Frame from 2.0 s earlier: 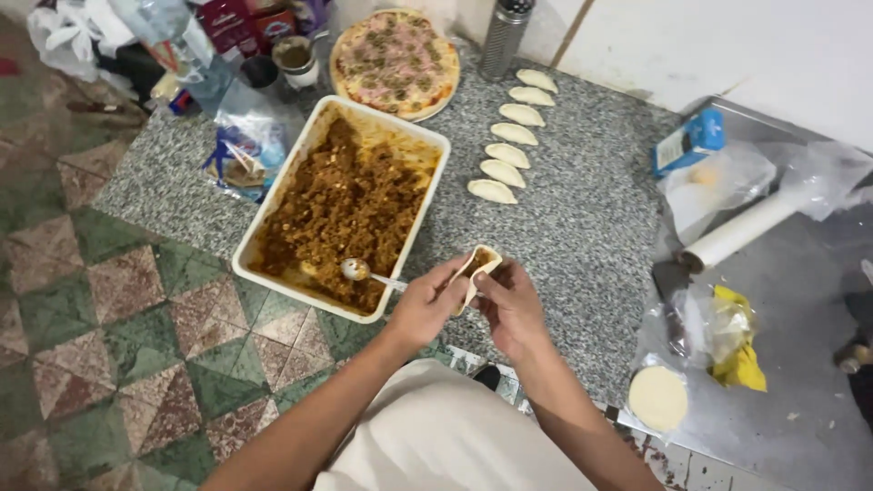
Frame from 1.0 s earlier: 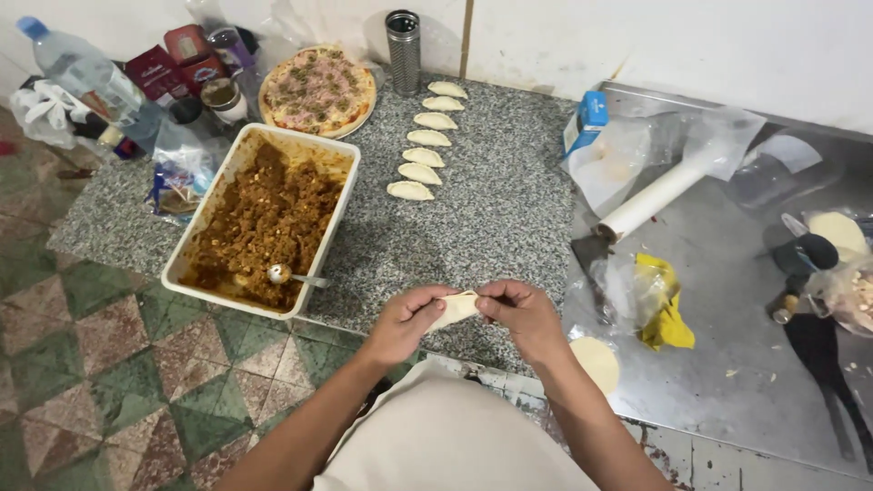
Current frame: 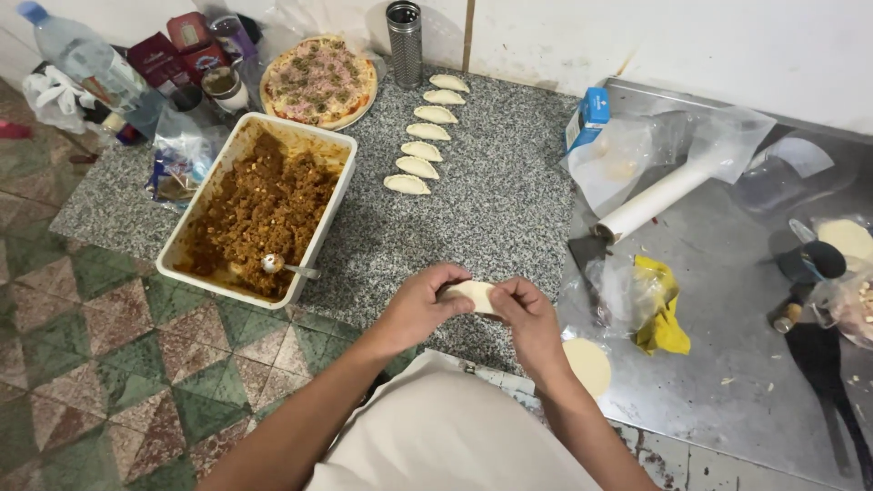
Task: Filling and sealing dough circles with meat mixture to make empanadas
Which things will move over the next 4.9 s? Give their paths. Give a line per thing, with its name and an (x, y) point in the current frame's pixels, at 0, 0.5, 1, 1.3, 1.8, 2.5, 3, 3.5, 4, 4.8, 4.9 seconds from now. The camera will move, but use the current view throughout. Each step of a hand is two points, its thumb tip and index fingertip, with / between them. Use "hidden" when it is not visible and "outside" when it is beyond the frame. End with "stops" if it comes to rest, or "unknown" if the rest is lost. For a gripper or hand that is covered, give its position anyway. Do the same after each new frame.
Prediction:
empanada dough with meat filling: (472, 296) (480, 297) (483, 307) (480, 307) (471, 309) (424, 289) (372, 287) (343, 283) (333, 274) (344, 269) (342, 264)
left hand: (474, 308)/(471, 282) (478, 293)/(479, 278) (480, 283)/(481, 281) (476, 285)/(479, 285) (470, 284)/(473, 266) (434, 285)/(433, 280) (375, 271)/(379, 274) (348, 255)/(358, 258) (329, 246)/(342, 252) (347, 277)/(348, 246) (346, 274)/(346, 245)
right hand: (490, 291)/(490, 297) (489, 292)/(485, 296) (489, 285)/(479, 294) (486, 284)/(482, 295) (473, 290)/(473, 292) (440, 265)/(441, 266) (392, 264)/(390, 257) (357, 267)/(364, 261) (347, 264)/(359, 251) stops

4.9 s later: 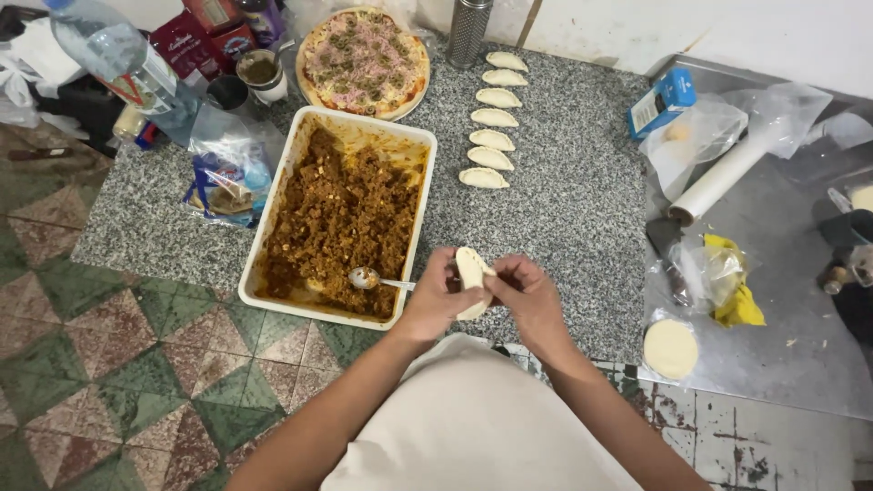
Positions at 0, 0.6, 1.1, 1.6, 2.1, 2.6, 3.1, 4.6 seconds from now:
empanada dough with meat filling: (472, 282) (473, 274) (474, 274) (467, 268) (462, 265) (466, 266) (473, 256) (508, 206)
left hand: (480, 293)/(464, 259) (486, 295)/(467, 253) (486, 301)/(464, 254) (485, 294)/(457, 250) (479, 292)/(450, 250) (481, 294)/(449, 248) (487, 284)/(458, 247) (512, 243)/(516, 221)
right hand: (485, 280)/(491, 273) (485, 286)/(494, 278) (486, 287)/(497, 274) (485, 289)/(492, 282) (482, 295)/(491, 291) (486, 292)/(495, 288) (495, 291)/(500, 283) (667, 355)/(695, 334)

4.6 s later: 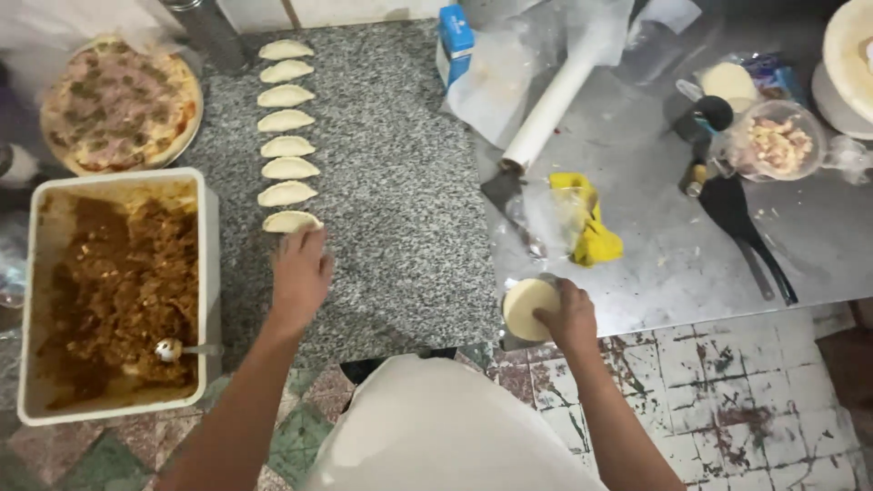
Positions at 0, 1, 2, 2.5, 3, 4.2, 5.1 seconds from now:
empanada dough circle: hidden (486, 279) (518, 308) (535, 292) (521, 288) (671, 373) (188, 441)
stack of dough circles: (529, 308) (487, 282) (549, 318) (547, 317) (546, 316) (546, 316) hidden
clear plastic separator sheet: hidden (475, 236) (529, 289) (526, 270) (512, 293) (559, 217) hidden
left hand: (328, 253)/(324, 229) (486, 312)/(486, 307) (511, 284)/(511, 284) (482, 271)/(479, 252) (509, 273)/(512, 270) (574, 260)/(584, 221) (145, 441)/(171, 394)
right hand: (536, 314)/(560, 283) (531, 263)/(485, 261) (554, 277)/(541, 263) (546, 290)/(551, 273) (545, 294)/(559, 263) (695, 395)/(691, 366) (201, 351)/(193, 334)

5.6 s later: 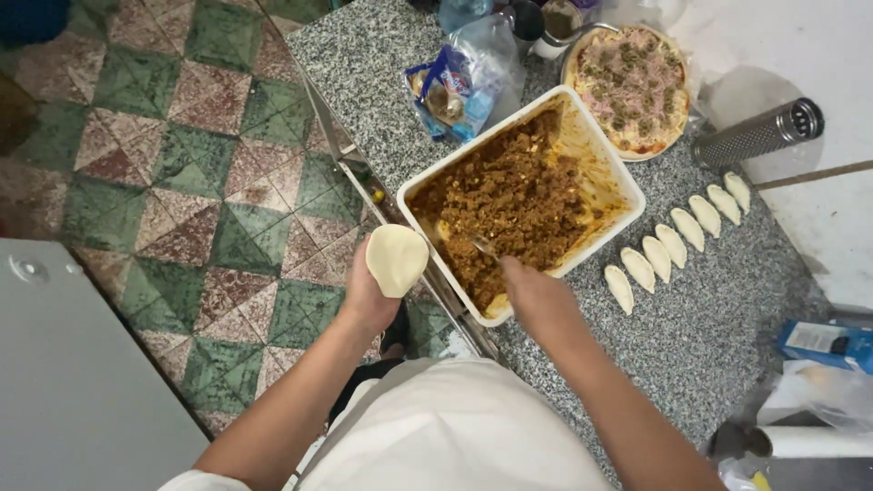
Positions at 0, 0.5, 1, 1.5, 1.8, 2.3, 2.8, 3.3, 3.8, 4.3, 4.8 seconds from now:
empanada dough circle: (397, 259) (400, 255) (461, 214) (466, 204) (462, 205) (460, 202) (466, 206) (469, 212) (451, 198) stops
metal spoon: (492, 254) (463, 266) (476, 218) (475, 224) (474, 229) (476, 234) (488, 218) (482, 212) (472, 238) (473, 233) (475, 246)
left hand: (365, 237)/(398, 231) (370, 229)/(402, 229) (435, 181)/(471, 178) (438, 175)/(475, 173) (431, 178)/(470, 175) (429, 170)/(469, 168) (436, 170)/(480, 170) (441, 174)/(484, 172) (415, 165)/(460, 159) (418, 168)/(462, 162) (421, 168)/(469, 163)
right hand: (507, 298)/(504, 283) (467, 276)/(458, 269) (488, 246)/(485, 231) (489, 258)/(481, 243) (491, 268)/(478, 251) (494, 267)/(483, 252) (505, 244)/(496, 229) (504, 242)/(489, 229) (495, 272)/(480, 255) (496, 269)/(482, 252) (500, 273)/(497, 263)

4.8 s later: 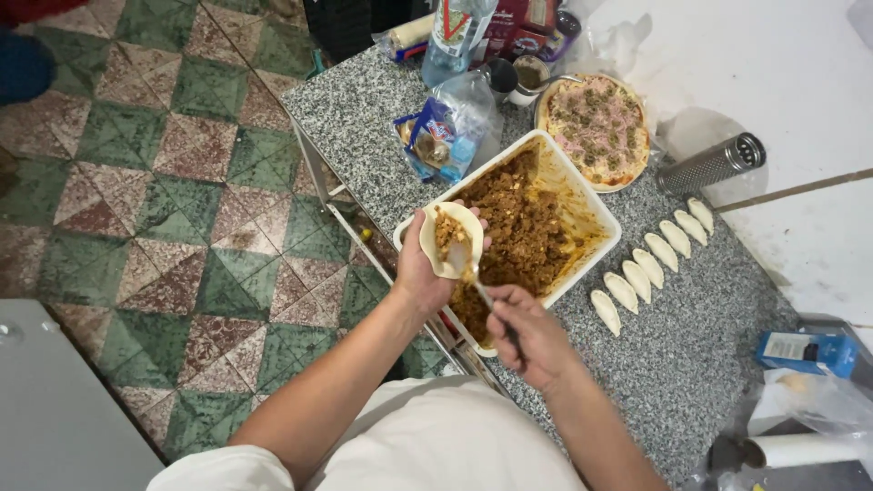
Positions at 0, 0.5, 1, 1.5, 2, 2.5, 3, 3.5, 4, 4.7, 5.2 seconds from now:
empanada dough circle: (452, 239) (452, 243) (374, 253) (393, 264) (441, 249) (416, 252) (458, 285) (544, 308) (624, 371) (641, 449) outside
metal spoon: (473, 280) (493, 268) (470, 293) (465, 300) (460, 265) (511, 256) (492, 278) (474, 298) stops
left hand: (418, 210)/(461, 203) (417, 216)/(458, 208) (341, 229)/(378, 217) (357, 239)/(395, 228) (400, 218)/(446, 204) (367, 223)/(416, 210) (421, 241)/(472, 240) (542, 298)/(549, 285) (616, 401)/(630, 354) (645, 442)/(654, 430) outside/(695, 490)
right hand: (499, 304)/(495, 294) (511, 296)/(497, 284) (498, 322)/(482, 301) (499, 318)/(480, 304) (491, 302)/(473, 275) (535, 289)/(521, 268) (501, 280)/(491, 280) (559, 328)/(557, 321) (612, 370)/(617, 358) (672, 459)/(663, 462) outside

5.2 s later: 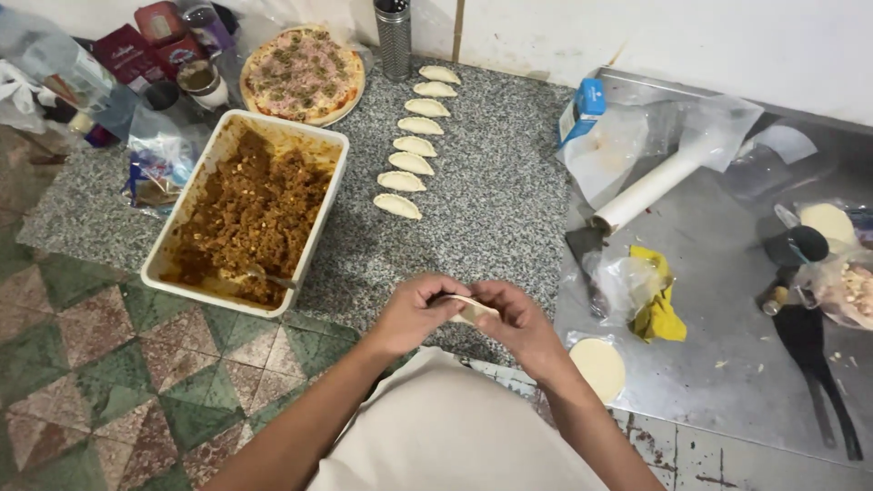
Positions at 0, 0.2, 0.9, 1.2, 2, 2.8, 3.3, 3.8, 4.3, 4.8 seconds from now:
empanada dough circle: (471, 310) (484, 315) (504, 315) (495, 322) (489, 313) (475, 325) (471, 320) (468, 320) (476, 314) (468, 312)
left hand: (464, 305)/(467, 291) (479, 309)/(481, 298) (494, 305)/(496, 296) (490, 290)/(494, 291) (507, 305)/(502, 296) (485, 293)/(487, 291) (478, 290)/(480, 289) (465, 288)/(469, 288) (486, 321)/(472, 291) (482, 334)/(461, 293)
right hand: (471, 315)/(470, 294) (491, 312)/(489, 312) (504, 301)/(500, 310) (502, 298)/(498, 303) (508, 296)/(507, 290) (487, 306)/(492, 299) (479, 305)/(488, 300) stops

